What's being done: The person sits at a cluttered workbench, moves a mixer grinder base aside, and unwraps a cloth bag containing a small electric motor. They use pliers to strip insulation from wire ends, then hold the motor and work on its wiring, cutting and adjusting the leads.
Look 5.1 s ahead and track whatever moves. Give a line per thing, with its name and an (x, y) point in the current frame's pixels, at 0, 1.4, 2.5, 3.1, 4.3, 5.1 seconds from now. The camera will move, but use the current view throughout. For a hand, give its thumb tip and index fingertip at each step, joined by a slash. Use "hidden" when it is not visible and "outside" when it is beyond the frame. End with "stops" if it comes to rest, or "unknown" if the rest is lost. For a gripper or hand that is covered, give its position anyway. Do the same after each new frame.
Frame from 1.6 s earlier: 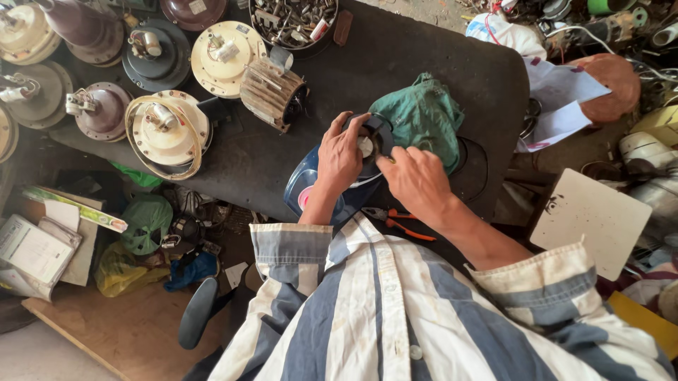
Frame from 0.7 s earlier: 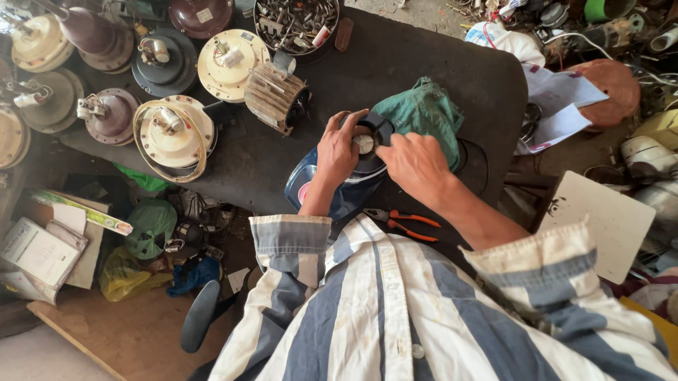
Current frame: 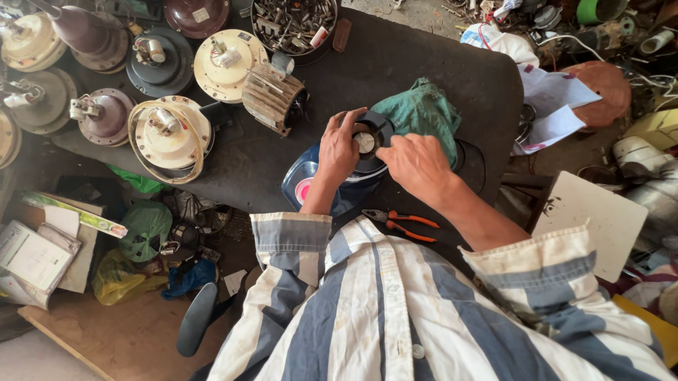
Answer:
small round white plastic coupler: (363, 142) (363, 142) (306, 189) (281, 193) (244, 169) (251, 176)
small yellow-handled screwdriver: hidden (381, 160) (417, 203) (405, 192) stops
left hand: (351, 144)/(365, 108) (344, 147)/(353, 115) (290, 179)/(310, 153) (271, 167)/(292, 158) (258, 168)/(255, 154) (277, 190)/(248, 161)
right hand: (386, 155)/(386, 158) (384, 169)/(373, 162) (422, 213)/(418, 195) (426, 205)/(428, 185) (449, 126)/(458, 104) (501, 105)/(497, 88)

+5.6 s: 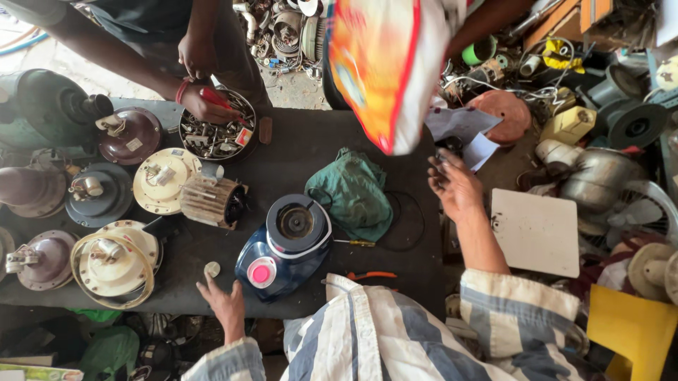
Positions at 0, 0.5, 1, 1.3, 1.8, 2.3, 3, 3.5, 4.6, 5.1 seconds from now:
white and orange cloth bag with red handles: (387, 72) (387, 72) (372, 119) (374, 121) (378, 122) (413, 112) (390, 111) (390, 113) (395, 106) (397, 109)
left hand: (238, 278)/(202, 266) (250, 232)/(228, 208) (345, 209)/(345, 178) (340, 219)/(343, 192) (338, 213)/(343, 195) (339, 213)/(343, 196) (341, 218)/(345, 202) (344, 218)/(348, 201) (330, 224)/(339, 190) (330, 188)/(342, 157)
right hand: (448, 166)/(444, 152) (438, 144)/(448, 115) (390, 186)/(374, 172) (382, 189)/(373, 165) (387, 185)/(379, 155) (414, 180)/(413, 153) (394, 188)/(389, 163) (394, 186)/(390, 162) (391, 166)/(386, 134) (385, 151)/(378, 129)

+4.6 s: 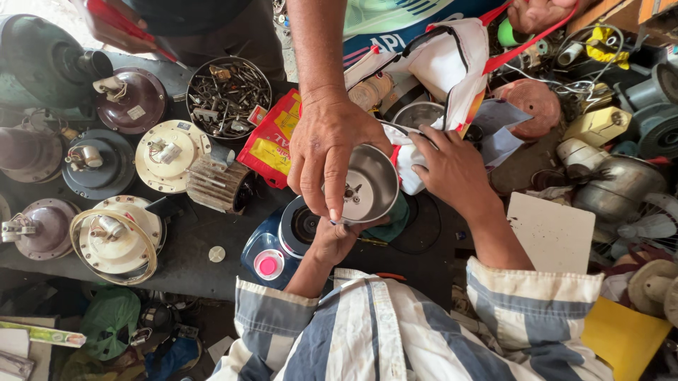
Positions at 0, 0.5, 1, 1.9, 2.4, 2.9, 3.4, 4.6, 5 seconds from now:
white and orange cloth bag with red handles: (424, 95) (424, 99) (414, 107) (409, 102) (411, 107) (425, 117) (428, 125) (422, 157) (414, 160)
grey electric motor with black band: hidden hidden hidden (400, 109) (403, 115) (416, 121) (413, 121) hidden hidden
left hand: (343, 230)/(355, 190) (347, 191)/(362, 154) (397, 179)/(398, 139) (396, 177)/(406, 162) (397, 175)/(408, 154) (401, 153)/(378, 138) (382, 140)/(385, 111) (377, 161)/(376, 145) (379, 174)/(370, 160)
right hand: (414, 168)/(413, 133) (410, 153)/(406, 128) (432, 128)/(421, 130) (378, 107)/(380, 95) (376, 96)/(375, 80) (388, 95)/(387, 82) (384, 100)/(385, 95) (400, 129)/(402, 123) (388, 133)/(388, 135)

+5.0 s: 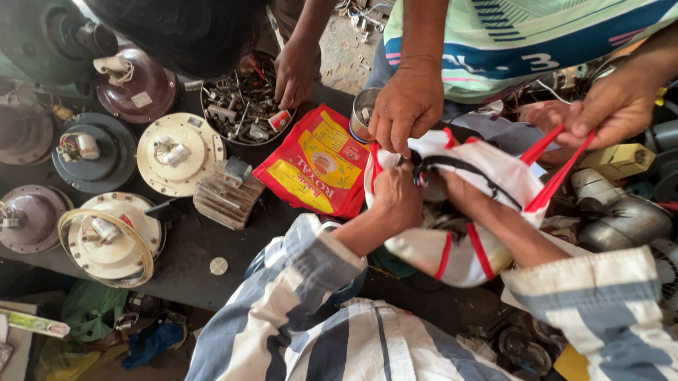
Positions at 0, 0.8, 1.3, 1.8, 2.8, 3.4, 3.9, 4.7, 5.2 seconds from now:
white and orange cloth bag with red handles: (458, 203) (457, 198) (460, 177) (465, 177) (485, 186) (484, 187) (470, 234) (472, 247) (469, 245)
grey electric motor with black band: hidden hidden hidden hidden hidden (457, 190) (455, 218) (458, 228) (467, 238)
left hand: (415, 211)/(405, 192) (411, 218)/(393, 178) (419, 220)/(405, 185) (431, 209)/(415, 188) (403, 189)/(385, 153) (425, 183)/(393, 152) (415, 185)/(398, 160) (435, 174)/(427, 155) (464, 175)/(454, 158)
right hand: (434, 170)/(432, 170) (424, 169)/(430, 165) (421, 141)/(428, 134) (428, 143)/(433, 136) (440, 164)/(440, 156) (433, 170)/(446, 161) (465, 220)/(470, 208) (479, 245)/(473, 238) (478, 259)/(461, 252)

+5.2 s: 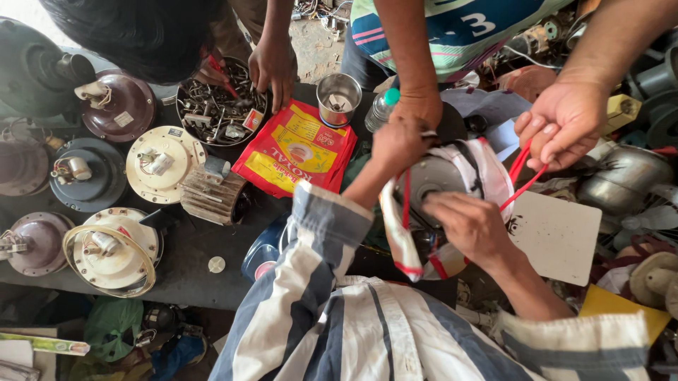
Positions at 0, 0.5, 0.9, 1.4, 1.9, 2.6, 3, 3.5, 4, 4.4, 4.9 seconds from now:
white and orange cloth bag with red handles: (447, 206) (457, 198) (437, 193) stops
grey electric motor with black band: (432, 193) (442, 218) (432, 236) (406, 263) (400, 273) (400, 284) (402, 288) (432, 301) (450, 282) (425, 297) (399, 304)
left hand: (432, 141)/(420, 127) (408, 163)/(422, 144) (365, 249)/(388, 185) (351, 258)/(390, 242) (340, 272)/(385, 255) (341, 280)/(385, 263) (345, 281)/(389, 263) (377, 286)/(410, 274) (402, 276)/(426, 273) (390, 280)/(406, 307) (370, 283)/(377, 320)
right hand: (446, 211)/(428, 207) (481, 232)/(486, 220) (480, 213)/(489, 193) (426, 213)/(420, 194) (399, 217)/(400, 196) (415, 236)/(394, 216) (452, 295)/(419, 229) (485, 348)/(462, 260) (512, 300)/(477, 262) (482, 312)/(442, 277) (449, 312)/(416, 285)

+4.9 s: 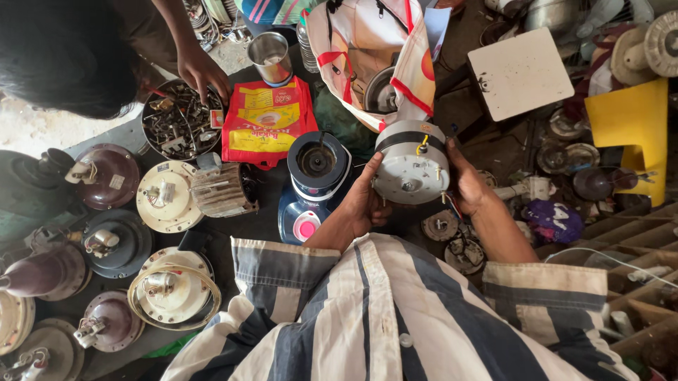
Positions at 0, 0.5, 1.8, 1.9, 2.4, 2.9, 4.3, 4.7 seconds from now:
grey electric motor with black band: (411, 162) (410, 164) (406, 177) (404, 174) (398, 162) (403, 154) stops
white capacitor with yellow wires: hidden hidden hidden hidden (383, 62) (383, 62) (494, 67) (496, 68)
left hand: (375, 152)/(401, 184) (378, 167)/(398, 192) (398, 184)/(386, 177) (397, 179)/(385, 175) (401, 164)/(381, 168) (409, 156)/(368, 157) (404, 155)/(359, 145) (403, 155)/(360, 142)
right hand: (451, 140)/(419, 149) (453, 147)/(426, 149) (445, 166)/(429, 161) (437, 157)/(425, 154) (417, 132)/(406, 144) (436, 74)/(421, 57) (557, 2)/outside (541, 8)/(532, 5)

